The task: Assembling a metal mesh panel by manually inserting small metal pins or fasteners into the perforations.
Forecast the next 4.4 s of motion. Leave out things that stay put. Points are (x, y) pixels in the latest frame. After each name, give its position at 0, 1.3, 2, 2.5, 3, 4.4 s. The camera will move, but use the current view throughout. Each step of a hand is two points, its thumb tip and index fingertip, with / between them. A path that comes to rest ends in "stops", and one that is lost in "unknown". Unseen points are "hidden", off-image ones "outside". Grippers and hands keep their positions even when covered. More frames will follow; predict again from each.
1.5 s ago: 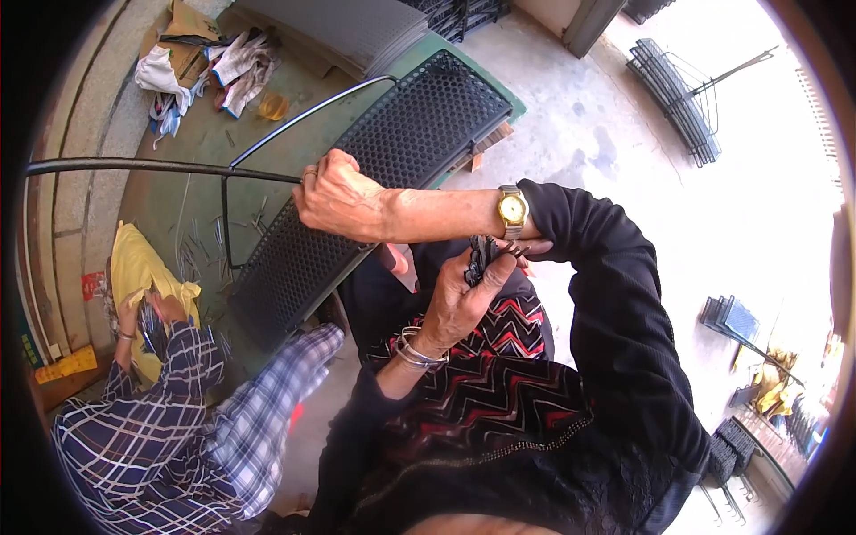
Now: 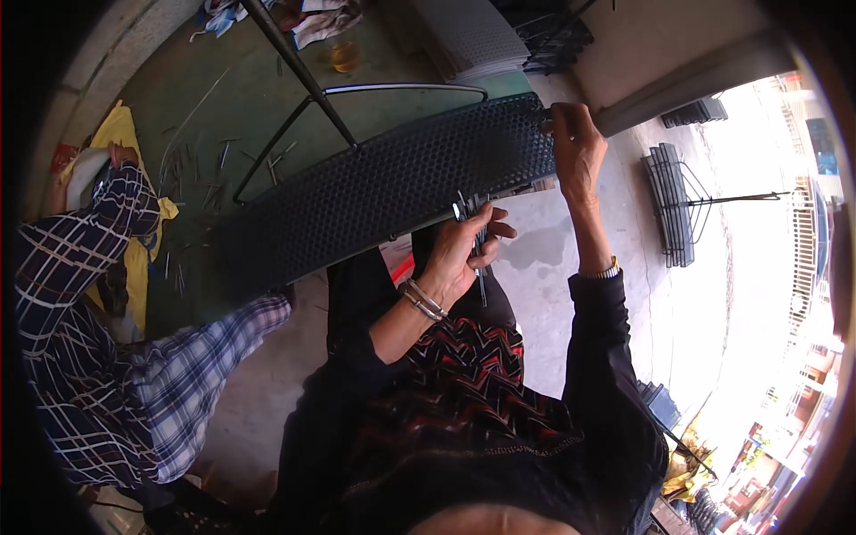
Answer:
bundle of short metallic ties: (473, 230) (466, 253) (473, 257) (470, 259) (470, 244) (493, 245)
left hand: (489, 204)/(502, 217) (479, 226)/(491, 239) (484, 231)/(495, 243) (478, 233)/(488, 245) (470, 213)/(482, 225) (511, 239)/(517, 247)
right hand: (559, 113)/(559, 108) (529, 128)/(531, 120) (532, 124)/(532, 120) (536, 132)/(535, 130) (533, 152)/(537, 138) (557, 147)/(558, 144)

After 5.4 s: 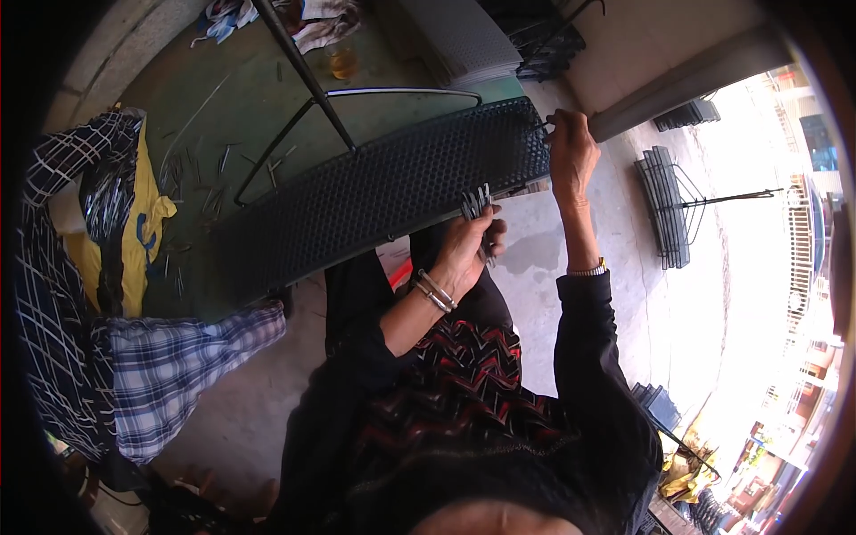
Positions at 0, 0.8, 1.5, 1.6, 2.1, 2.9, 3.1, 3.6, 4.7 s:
bundle of short metallic ties: (479, 214) (476, 216) (481, 215) (481, 214) (481, 208) (468, 173) (477, 173) (486, 173) (483, 184)
left hand: (491, 204)/(499, 211) (497, 204)/(503, 209) (497, 205)/(504, 211) (498, 201)/(505, 209) (496, 195)/(504, 199) (489, 159)/(494, 167) (496, 160)/(500, 166) (502, 166)/(508, 170) (494, 175)/(501, 178)
right hand: (563, 117)/(562, 114) (522, 189)/(517, 190) (553, 124)/(557, 121) (550, 127)/(554, 126) (566, 141)/(563, 140) (520, 118)/(523, 118) (510, 150)/(508, 153) (547, 106)/(550, 106) (554, 117)/(555, 116)

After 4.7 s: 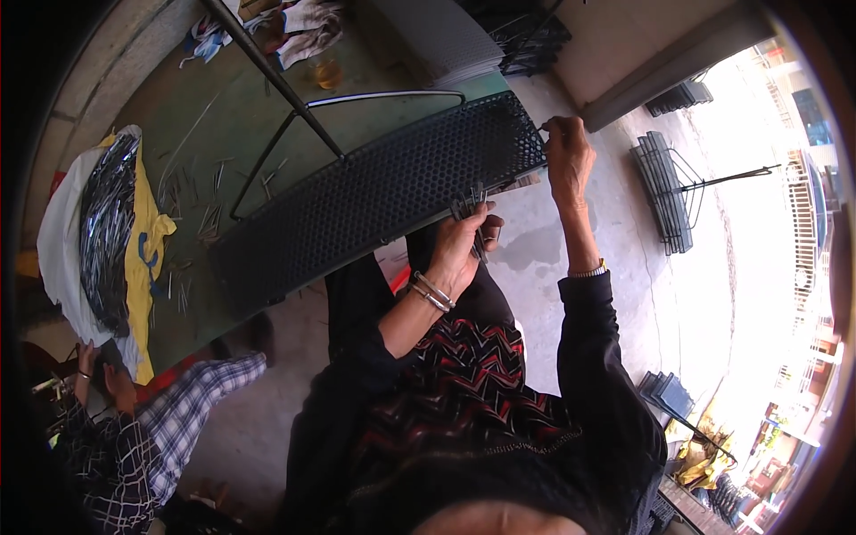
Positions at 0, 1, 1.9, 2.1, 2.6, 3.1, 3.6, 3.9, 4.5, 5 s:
bundle of short metallic ties: (472, 214) (475, 220) (469, 221) (470, 221) (479, 236) (483, 242) (482, 245) (495, 231) (485, 218) (471, 217)
left hand: (486, 203)/(494, 204) (493, 204)/(501, 210) (493, 204)/(500, 209) (488, 203)/(495, 204) (500, 220)/(509, 226) (503, 227)/(509, 226) (503, 229)/(513, 233) (519, 213)/(527, 215) (502, 204)/(509, 200) (496, 197)/(506, 202)
right hand: (557, 124)/(558, 122) (552, 124)/(557, 122) (510, 188)/(508, 181) (529, 174)/(527, 172) (546, 143)/(551, 139) (559, 189)/(555, 188) (581, 147)/(581, 142) (567, 142)/(573, 138) (587, 134)/(586, 135) (556, 137)/(557, 132)

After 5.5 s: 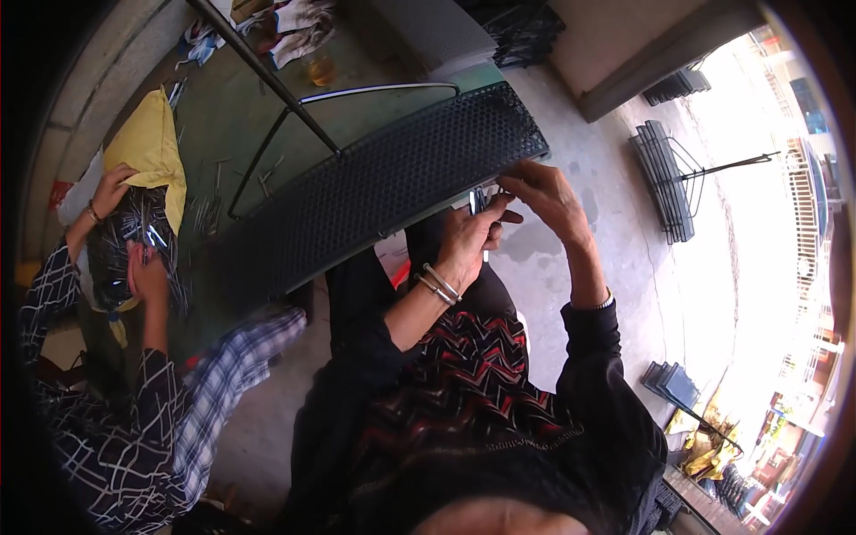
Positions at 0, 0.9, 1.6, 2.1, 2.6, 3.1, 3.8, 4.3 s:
bundle of short metallic ties: (479, 211) (481, 210) (473, 216) (470, 218) (465, 216) stops
left hand: (504, 197)/(508, 201) (498, 196)/(510, 197) (491, 207)/(504, 207) (489, 209)/(500, 211) (482, 208)/(493, 218) (472, 198)/(493, 201) (471, 195)/(494, 196) (481, 203)/(495, 203)
right hand: (508, 181)/(505, 180) (564, 129)/(564, 123) (541, 137)/(538, 128) (539, 145)/(545, 131) (554, 152)/(552, 154) (556, 137)/(555, 133) (507, 206)/(502, 193) (573, 157)/(571, 151)

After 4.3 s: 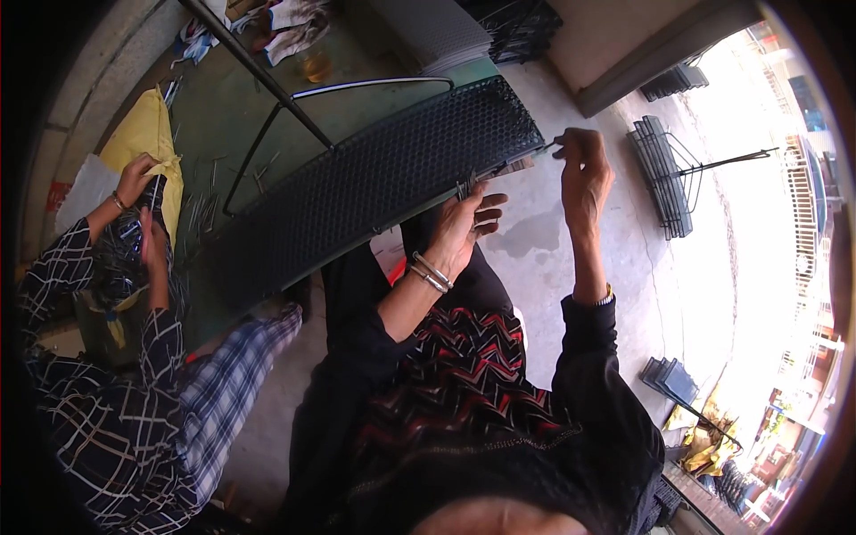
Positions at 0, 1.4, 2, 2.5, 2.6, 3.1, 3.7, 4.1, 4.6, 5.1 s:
bundle of short metallic ties: (467, 194) (477, 214) (471, 214) (470, 198) (466, 196) (448, 194) (440, 198) (437, 198) (433, 200) (442, 207)
left hand: (483, 184)/(496, 185) (496, 203)/(506, 211) (484, 199)/(496, 211) (485, 194)/(499, 200) (480, 189)/(495, 196) (462, 185)/(479, 191) (456, 184)/(474, 193) (452, 188)/(470, 198) (451, 192)/(469, 199) (453, 200)/(474, 209)
right hand: (566, 141)/(565, 136) (557, 148)/(557, 141) (545, 115)/(546, 111) (507, 86)/(513, 83) (505, 86)/(510, 82) (494, 97)/(498, 86) (477, 185)/(474, 180) (520, 103)/(525, 99) (498, 113)/(502, 103) (524, 112)/(526, 109)

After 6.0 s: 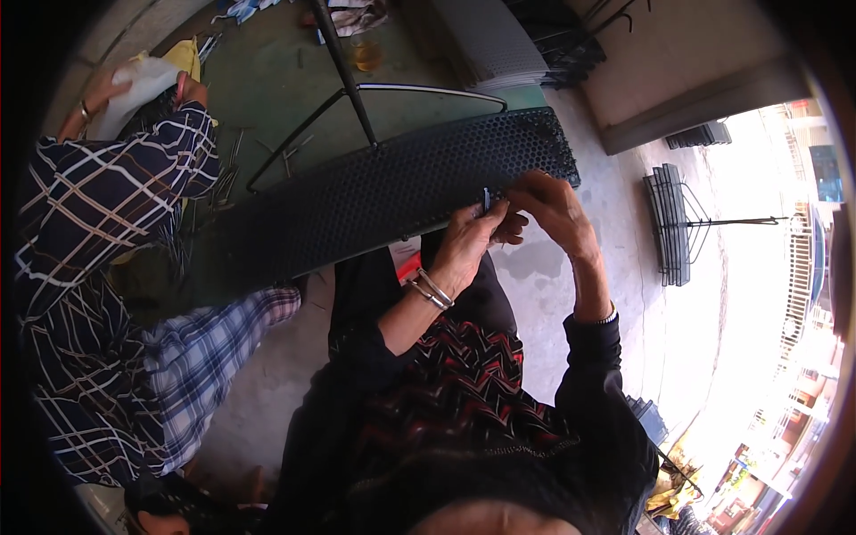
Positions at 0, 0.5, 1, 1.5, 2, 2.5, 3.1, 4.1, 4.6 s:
bundle of short metallic ties: (487, 202) (487, 200) (489, 203) (481, 219) (480, 228) (485, 238) (480, 266) stops
left hand: (503, 199)/(516, 207) (502, 192)/(514, 210) (503, 197)/(518, 210) (489, 209)/(510, 219) (476, 200)/(506, 202) (493, 225)/(513, 228) (493, 242)/(512, 255) (487, 260)/(496, 268) (482, 267)/(491, 274)
right hand: (517, 196)/(514, 194) (571, 128)/(571, 127) (549, 133)/(553, 128) (563, 141)/(565, 139) (535, 155)/(534, 139) (501, 224)/(499, 212) (498, 231)/(496, 233) (548, 159)/(551, 154) (554, 155)/(555, 151)

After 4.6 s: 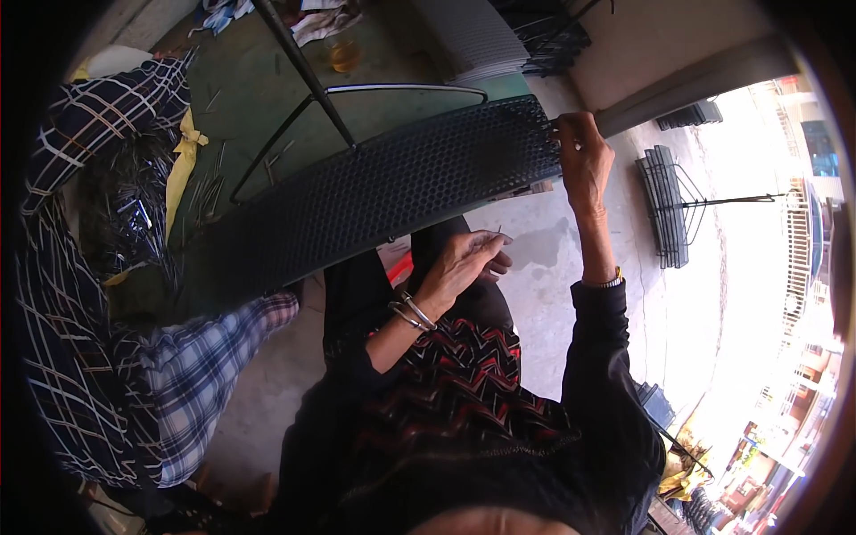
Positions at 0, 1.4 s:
left hand: (502, 238)/(510, 247) (550, 278)/(544, 259)
right hand: (566, 123)/(566, 120) (398, 145)/(395, 130)

